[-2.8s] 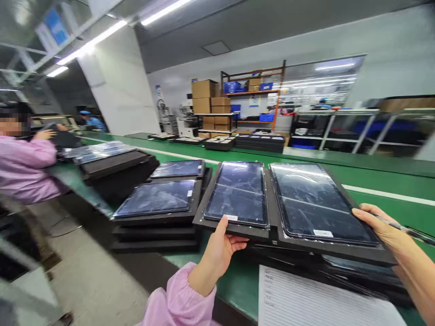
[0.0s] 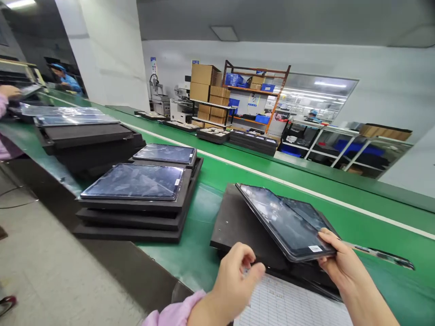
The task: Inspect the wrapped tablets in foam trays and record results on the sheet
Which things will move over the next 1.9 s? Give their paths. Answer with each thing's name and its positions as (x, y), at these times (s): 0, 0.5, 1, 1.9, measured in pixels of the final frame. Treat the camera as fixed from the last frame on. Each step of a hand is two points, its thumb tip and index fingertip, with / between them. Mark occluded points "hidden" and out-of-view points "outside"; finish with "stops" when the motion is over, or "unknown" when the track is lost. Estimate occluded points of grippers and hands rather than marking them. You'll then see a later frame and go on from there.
plastic-wrapped tablet: (285, 220) (268, 224) (268, 225) (305, 237)
clear pen with black grip: (374, 253) (326, 293) (325, 289) (366, 262)
left hand: (262, 262)/(256, 262) (240, 199)/(249, 202) (248, 204)/(244, 205) (328, 279)/(314, 219)
right hand: (314, 233)/(322, 232) (289, 277)/(312, 282) (298, 268)/(296, 266) (316, 233)/(309, 230)

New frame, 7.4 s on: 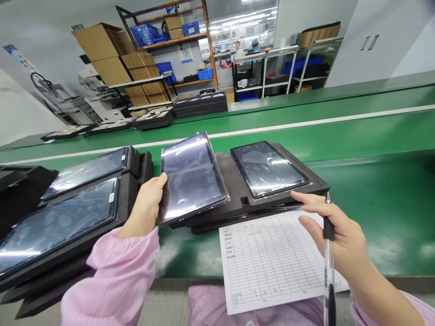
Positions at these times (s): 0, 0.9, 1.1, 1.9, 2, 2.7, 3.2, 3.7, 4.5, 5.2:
plastic-wrapped tablet: (192, 178) (205, 186) stops
clear pen with black grip: (329, 263) (358, 242) (335, 243) (284, 256) (283, 248) (274, 245) (288, 257) (296, 266) (299, 286) (312, 301)
left hand: (167, 173)/(169, 181) (228, 284)/(242, 276) (241, 286)/(252, 274) (262, 309)/(257, 284) (262, 315)/(256, 285) (251, 276)/(253, 293) (256, 288)/(260, 308) (259, 298)/(267, 316) (253, 306)/outside (258, 311)/outside
right hand: (301, 219)/(300, 213) (307, 229)/(312, 237) (296, 230)/(296, 231) (250, 256)/(254, 261) (248, 252)/(257, 258) (265, 254)/(267, 256) (272, 277)/(273, 273) (274, 292)/(276, 289) (275, 311)/(279, 300) (267, 325)/(271, 322)

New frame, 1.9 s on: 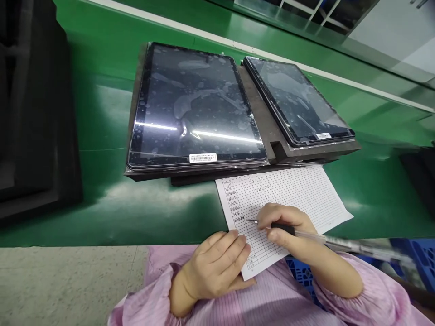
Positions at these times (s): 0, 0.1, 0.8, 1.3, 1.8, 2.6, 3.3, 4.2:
clear pen with black grip: (326, 240) (317, 226) (306, 221) (324, 238) (334, 251) (342, 280) (370, 306) (329, 283)
left hand: (257, 280)/(249, 251) (258, 290)/(249, 253) (260, 257)/(255, 271) (266, 272)/(267, 292) (272, 287)/(278, 304) (267, 300)/(275, 323) (269, 303)/outside (265, 313)/outside
right hand: (262, 230)/(260, 233) (255, 223)/(261, 228) (296, 236)/(285, 231) (303, 265)/(294, 254) (300, 283)/(292, 271) (303, 310)/(302, 291) outside/(293, 322) outside/(285, 318)

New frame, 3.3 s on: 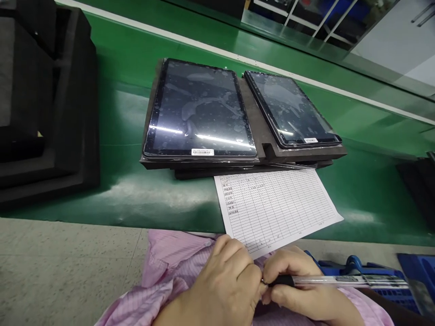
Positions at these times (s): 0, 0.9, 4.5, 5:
clear pen with black grip: (334, 282) (302, 264) hidden hidden
stack of black foam trays with tablets: (42, 100) (42, 100) outside (26, 161)
left hand: (251, 279)/(256, 302) (246, 286)/(242, 310) outside unknown
right hand: (267, 300)/(270, 295) (257, 310)/(264, 293) unknown

